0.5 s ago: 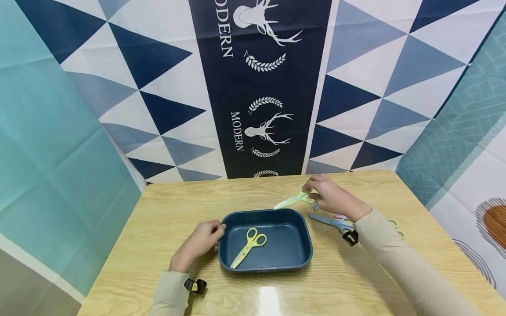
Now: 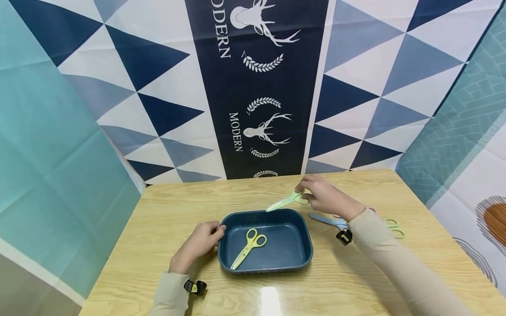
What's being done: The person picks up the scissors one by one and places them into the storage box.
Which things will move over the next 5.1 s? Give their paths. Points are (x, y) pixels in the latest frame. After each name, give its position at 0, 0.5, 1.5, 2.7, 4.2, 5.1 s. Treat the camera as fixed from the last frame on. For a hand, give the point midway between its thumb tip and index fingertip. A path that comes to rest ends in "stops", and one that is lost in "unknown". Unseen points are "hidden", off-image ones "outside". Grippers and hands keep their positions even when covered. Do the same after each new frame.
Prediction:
light green scissors: (287, 201) (279, 204) (265, 210) (252, 224) (255, 245) (251, 248)
right hand: (307, 196) (300, 197) (285, 201) (269, 212) (265, 231) (264, 235)

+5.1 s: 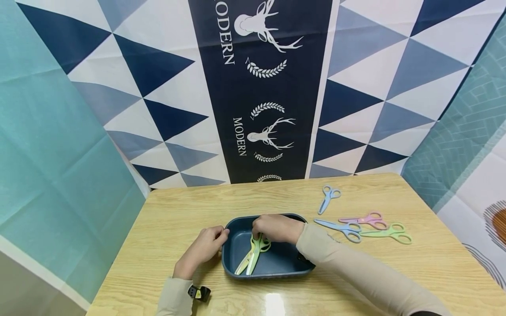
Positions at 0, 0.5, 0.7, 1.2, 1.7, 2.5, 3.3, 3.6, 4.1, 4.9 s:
right hand: (268, 240) (266, 240) (265, 242) (264, 238) (264, 226) (283, 209) (312, 203) (322, 202) (335, 204) (359, 209)

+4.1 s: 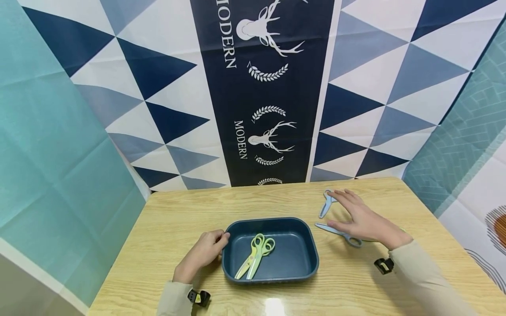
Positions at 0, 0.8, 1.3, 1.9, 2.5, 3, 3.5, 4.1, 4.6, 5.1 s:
right hand: (336, 208) (360, 213) (371, 215) (383, 214) (385, 218) (383, 221) (382, 224) (380, 223) (383, 226) (389, 224)

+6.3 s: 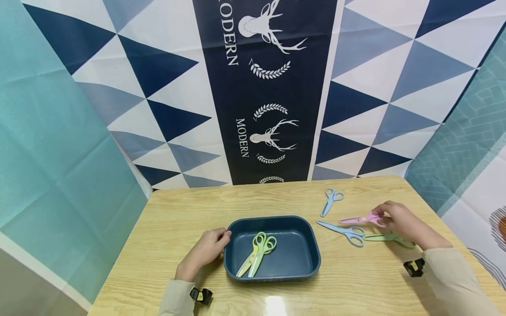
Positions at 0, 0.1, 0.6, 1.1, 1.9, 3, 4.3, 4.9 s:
pink scissors: (364, 219) (363, 220) (361, 219) (358, 218) (351, 212) (337, 207) (315, 210) (301, 211)
right hand: (384, 218) (383, 217) (381, 217) (376, 214) (368, 207) (357, 201) (334, 202) (321, 203)

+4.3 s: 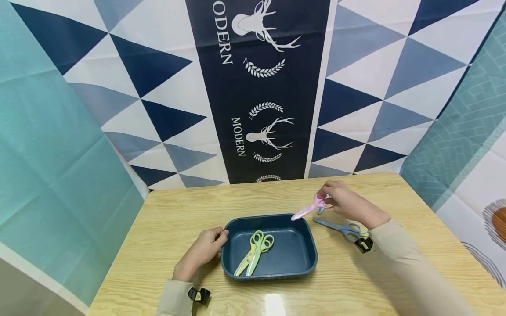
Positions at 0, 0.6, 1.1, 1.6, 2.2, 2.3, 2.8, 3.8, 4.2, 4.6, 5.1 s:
pink scissors: (311, 208) (298, 209) (290, 211) (285, 214) (276, 218) (275, 219) (266, 221) (259, 231) (256, 236) (256, 241) (255, 249)
right hand: (330, 200) (318, 201) (309, 202) (303, 204) (294, 206) (293, 206) (283, 207) (272, 216) (268, 222) (266, 227) (264, 233)

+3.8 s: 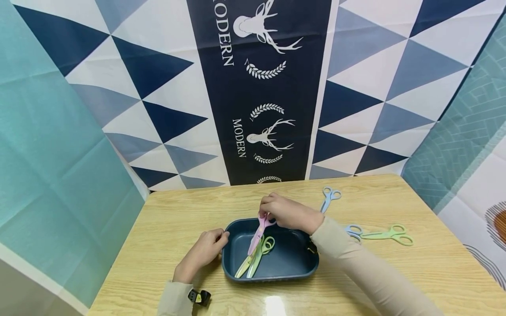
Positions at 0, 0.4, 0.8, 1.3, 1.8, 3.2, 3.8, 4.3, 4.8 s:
pink scissors: (259, 233) (257, 238) (256, 242) (255, 251) stops
right hand: (273, 217) (269, 223) (267, 228) (265, 235) (261, 239) (261, 239) (267, 226) (277, 220) (291, 214)

